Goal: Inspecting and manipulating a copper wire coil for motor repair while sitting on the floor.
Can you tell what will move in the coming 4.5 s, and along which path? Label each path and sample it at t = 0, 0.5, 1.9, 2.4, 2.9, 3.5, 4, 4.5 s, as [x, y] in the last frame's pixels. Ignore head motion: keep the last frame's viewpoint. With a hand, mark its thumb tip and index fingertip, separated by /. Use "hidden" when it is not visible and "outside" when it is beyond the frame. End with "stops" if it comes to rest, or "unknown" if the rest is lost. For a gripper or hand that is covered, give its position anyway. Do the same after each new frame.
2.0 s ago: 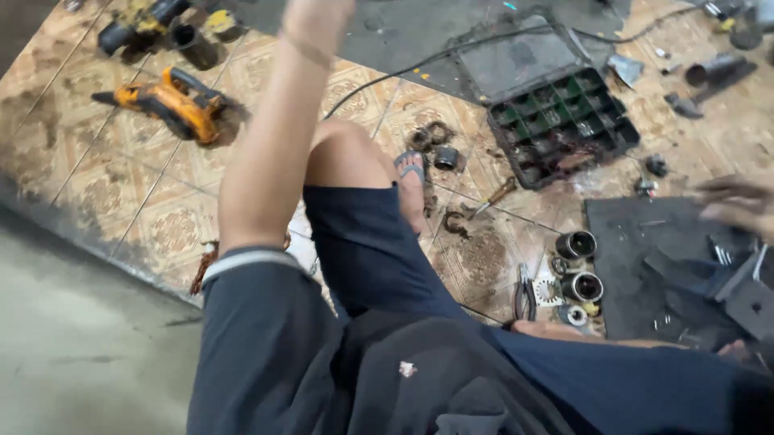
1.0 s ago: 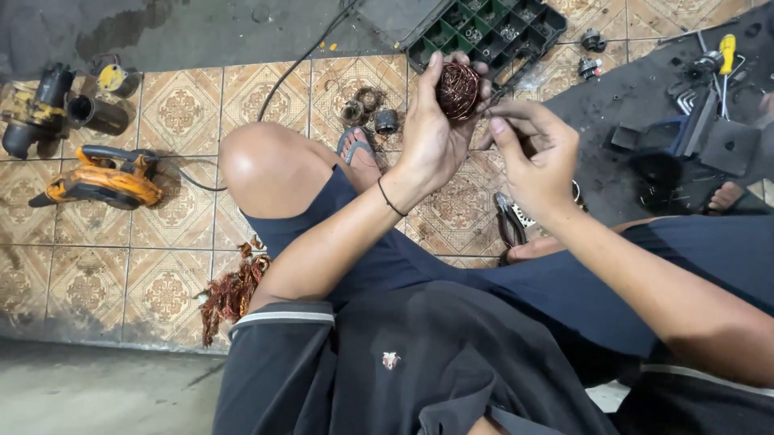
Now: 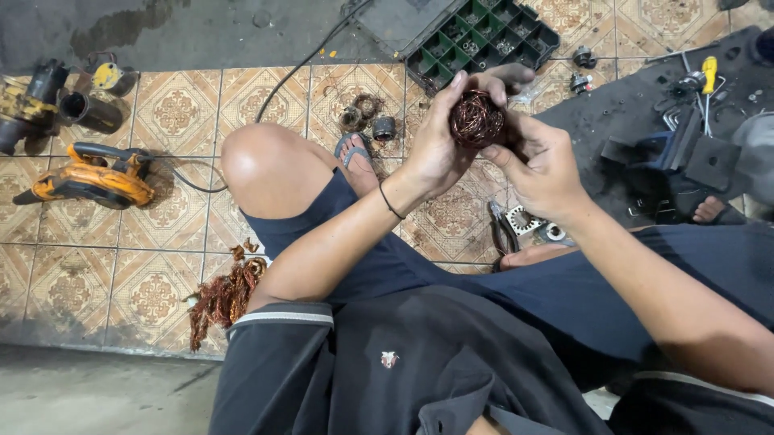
ball of dark copper wire: [476, 120] [478, 105] [493, 144] [486, 157] [482, 99] [488, 130] [482, 150] [486, 133]
left hand: [462, 74]/[497, 105] [447, 68]/[482, 67] [491, 136]/[521, 89] [493, 137]/[531, 104] [474, 88]/[485, 57] [484, 119]/[496, 92] [484, 131]/[505, 114] [480, 111]/[508, 104]
right hand: [482, 151]/[481, 116] [486, 136]/[483, 112] [511, 173]/[499, 106] [509, 175]/[489, 125] [514, 142]/[505, 81] [511, 156]/[503, 81] [506, 172]/[486, 117] [508, 149]/[494, 110]

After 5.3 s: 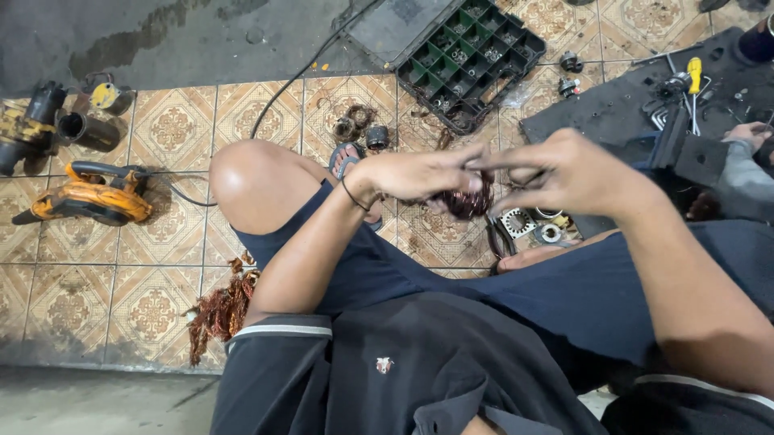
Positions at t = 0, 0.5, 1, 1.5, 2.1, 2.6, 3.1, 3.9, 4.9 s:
ball of dark copper wire: [468, 193] [453, 221] [481, 177] [473, 139] [469, 163] [469, 173] [472, 171] [478, 144] [462, 139]
left hand: [476, 181]/[496, 142] [476, 217]/[499, 205] [499, 156]/[506, 161] [490, 127]/[485, 122] [490, 186]/[503, 153] [484, 194]/[498, 153] [490, 188]/[504, 176] [479, 142]/[510, 139] [465, 114]/[493, 124]
right hand: [499, 212]/[472, 169] [481, 233]/[449, 203] [503, 193]/[484, 161] [488, 164]/[484, 126] [493, 186]/[471, 144] [489, 192]/[471, 156] [492, 182]/[474, 158] [516, 153]/[508, 111] [565, 106]/[573, 99]

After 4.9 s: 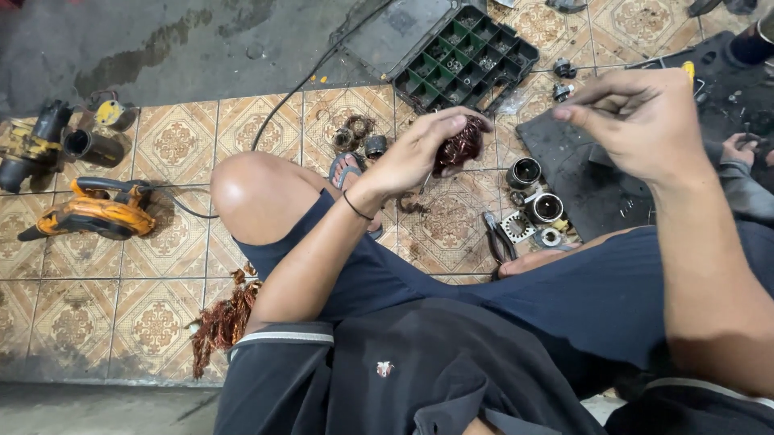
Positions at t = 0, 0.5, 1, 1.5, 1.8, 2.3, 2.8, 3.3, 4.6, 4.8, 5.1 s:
ball of dark copper wire: [458, 144] [392, 92] [364, 69] [459, 91] [467, 97] [496, 132] [498, 125] [484, 93] [478, 111] [471, 147] [497, 180]
left hand: [459, 119]/[488, 128] [375, 62]/[405, 64] [336, 53]/[369, 43] [437, 87]/[457, 64] [464, 101]/[476, 70] [492, 150]/[499, 93] [495, 150]/[491, 90] [492, 117]/[468, 73] [493, 134]/[497, 89] [478, 174]/[499, 130] [491, 211]/[520, 159]
right hand: [558, 109]/[565, 102] [663, 131]/[646, 117] [590, 159]/[572, 141] [481, 112]/[487, 66] [487, 130]/[483, 90] [515, 114]/[511, 101] [520, 106]/[520, 94] [500, 108]/[498, 74] [519, 148]/[501, 134] [521, 160]/[505, 150] [528, 139]/[516, 133]

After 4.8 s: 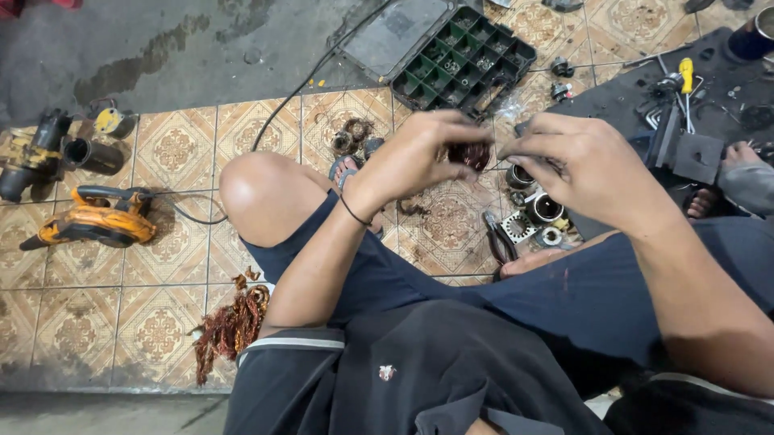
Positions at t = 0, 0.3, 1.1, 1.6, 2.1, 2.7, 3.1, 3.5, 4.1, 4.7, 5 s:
ball of dark copper wire: [469, 152] [494, 185] [514, 180] [510, 173] [512, 157] [511, 151] [515, 157] [481, 103] [474, 104] [491, 100] [470, 120]
left hand: [477, 179]/[496, 134] [489, 216]/[518, 165] [508, 206]/[521, 158] [501, 195]/[511, 145] [499, 178]/[504, 129] [507, 174]/[506, 112] [512, 181]/[519, 126] [474, 119]/[462, 72] [481, 120]/[461, 71] [483, 135]/[476, 76] [492, 140]/[464, 100]
right hand: [518, 164]/[503, 155] [525, 144]/[514, 138] [515, 115]/[510, 117] [503, 110]/[502, 116] [506, 101]/[505, 103] [494, 108]/[499, 102] [494, 111]/[506, 106] [502, 125]/[496, 77] [484, 129]/[486, 99] [507, 117]/[490, 114] [498, 129]/[490, 146]

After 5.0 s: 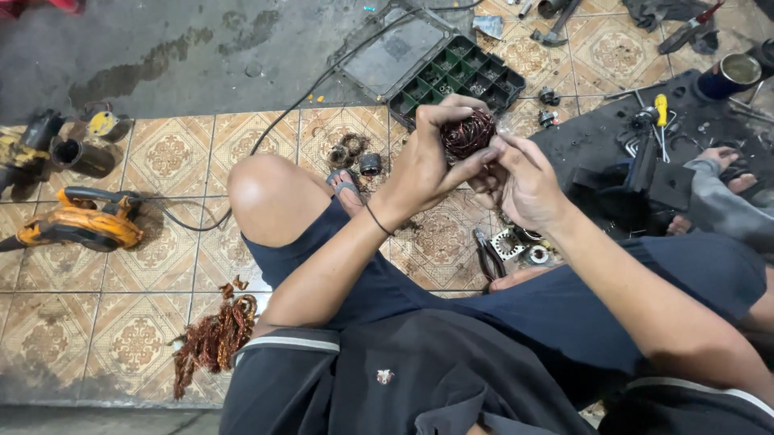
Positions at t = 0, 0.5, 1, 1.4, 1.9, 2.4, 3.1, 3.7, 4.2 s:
ball of dark copper wire: [468, 133] [358, 76] [355, 78] [411, 110] [426, 134] [383, 98] [419, 109] [399, 102] [435, 129]
left hand: [489, 152]/[464, 115] [362, 78]/[343, 62] [363, 74]/[339, 56] [438, 119]/[411, 94] [441, 141]/[424, 114] [399, 100]/[378, 75] [426, 124]/[420, 87] [411, 97]/[397, 77] [449, 142]/[442, 113]
right hand: [492, 144]/[485, 160] [488, 167]/[481, 162] [530, 154]/[526, 150] [581, 133]/[582, 126] [594, 137]/[593, 132] [519, 232]/[506, 229] [459, 204]/[434, 202] [536, 195]/[516, 185] [598, 136]/[581, 132]

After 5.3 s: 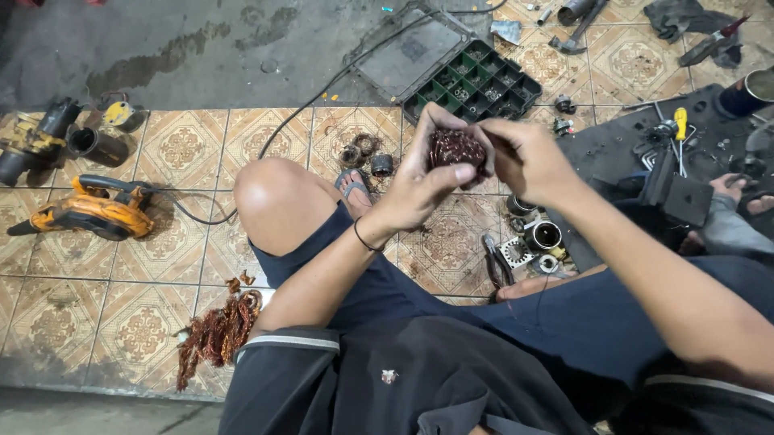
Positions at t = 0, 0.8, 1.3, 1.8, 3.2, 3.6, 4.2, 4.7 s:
ball of dark copper wire: [457, 152] [387, 118] [345, 103] [317, 94] [420, 106] [456, 83] [561, 110] [636, 96]
loose tangle of thin copper wire: hidden hidden hidden hidden hidden [443, 142] [474, 127] [400, 90]
left hand: [472, 173]/[461, 128] [375, 106]/[377, 100] [327, 90]/[336, 81] [294, 83]/[310, 74] [414, 110]/[420, 73] [460, 110]/[453, 53] [485, 117]/[498, 100] [401, 66]/[404, 73]
right hand: [483, 145]/[465, 145] [450, 156]/[433, 152] [428, 142]/[411, 133] [403, 152]/[383, 134] [435, 106]/[426, 70] [491, 62]/[476, 59] [561, 113]/[565, 90] [621, 103]/[645, 76]

